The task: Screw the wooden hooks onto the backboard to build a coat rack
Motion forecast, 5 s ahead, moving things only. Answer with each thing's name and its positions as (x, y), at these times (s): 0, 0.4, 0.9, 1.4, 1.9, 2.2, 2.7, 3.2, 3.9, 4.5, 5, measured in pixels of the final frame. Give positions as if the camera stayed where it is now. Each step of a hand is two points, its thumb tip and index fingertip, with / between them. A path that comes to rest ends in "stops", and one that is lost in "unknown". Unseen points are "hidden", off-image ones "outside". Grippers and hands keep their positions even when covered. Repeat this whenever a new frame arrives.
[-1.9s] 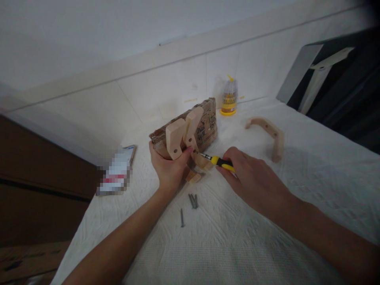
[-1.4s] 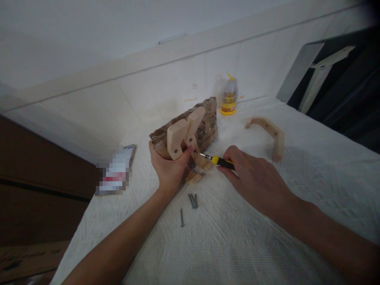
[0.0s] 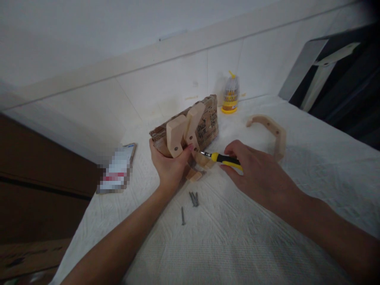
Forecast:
right hand: (222, 163)/(223, 158) (221, 164)/(221, 158) (220, 166)/(222, 158) (221, 165)/(225, 160) (223, 162)/(225, 162) (220, 165)/(223, 159) (223, 163)/(224, 160) (222, 163)/(222, 158) (224, 159)/(228, 161) (221, 160)/(226, 166) (222, 161)/(227, 162)

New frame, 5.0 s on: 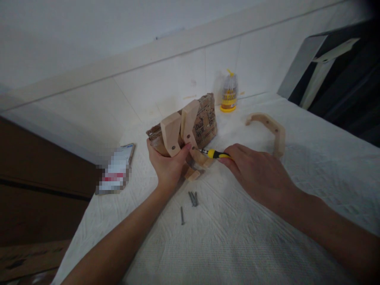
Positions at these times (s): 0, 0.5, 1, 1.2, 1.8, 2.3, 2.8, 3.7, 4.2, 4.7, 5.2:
right hand: (222, 159)/(227, 161) (223, 159)/(228, 161) (222, 159)/(227, 161) (220, 161)/(223, 160) (218, 162)/(219, 155) (216, 163)/(220, 161) (218, 161)/(222, 162) (222, 157)/(222, 159) (218, 162)/(222, 162) (214, 161)/(219, 167) (218, 164)/(221, 166)

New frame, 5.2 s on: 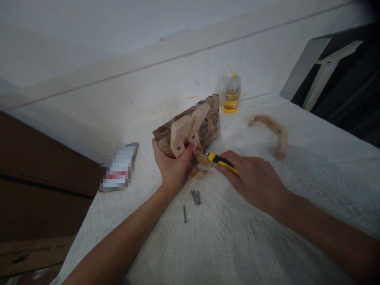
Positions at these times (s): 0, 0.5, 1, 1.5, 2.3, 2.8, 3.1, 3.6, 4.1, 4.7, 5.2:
right hand: (220, 164)/(223, 166) (223, 167)/(223, 164) (223, 160)/(220, 153) (222, 163)/(223, 165) (222, 165)/(220, 161) (218, 163)/(216, 157) (221, 164)/(216, 161) (217, 163)/(216, 161) (222, 158)/(216, 152) (220, 161)/(215, 160) (220, 163)/(219, 155)

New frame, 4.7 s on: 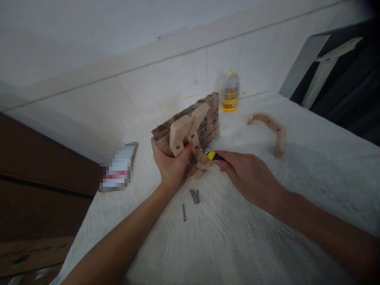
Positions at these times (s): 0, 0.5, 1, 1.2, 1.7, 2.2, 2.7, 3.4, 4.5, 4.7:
right hand: (219, 160)/(214, 159) (219, 161)/(218, 154) (219, 162)/(217, 153) (221, 159)/(219, 151) (221, 159)/(218, 151) (218, 160)/(219, 152) (218, 161)/(215, 153) stops

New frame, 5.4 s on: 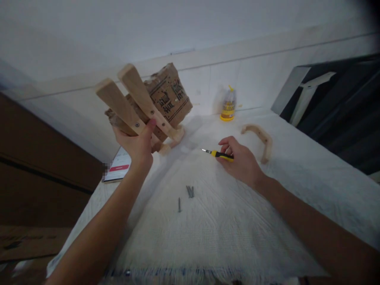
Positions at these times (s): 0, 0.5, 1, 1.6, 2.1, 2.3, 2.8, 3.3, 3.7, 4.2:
cardboard backboard with two wooden hooks: (151, 107) (144, 119) (155, 124) (185, 137) (197, 152) (198, 153) (200, 153) stops
curved wooden hook: hidden (172, 142) (195, 131) (248, 107) (269, 110) (252, 120) (219, 140) (214, 145) (213, 146) (224, 146)
left hand: (155, 120)/(129, 119) (133, 128)/(122, 126) (140, 131)/(145, 127) (167, 139)/(167, 135) (182, 148)/(176, 140) (179, 143)/(177, 140) (178, 153)/(178, 141) (188, 162)/(173, 130) (193, 164)/(171, 130) (193, 165)/(172, 131)
right hand: (219, 157)/(219, 147) (212, 148)/(208, 144) (175, 146)/(175, 140) (245, 107)/(255, 106) (262, 110)/(263, 106) (248, 115)/(251, 114) (220, 133)/(219, 131) (211, 140)/(213, 140) (210, 141)/(213, 140) (219, 141)/(219, 135)

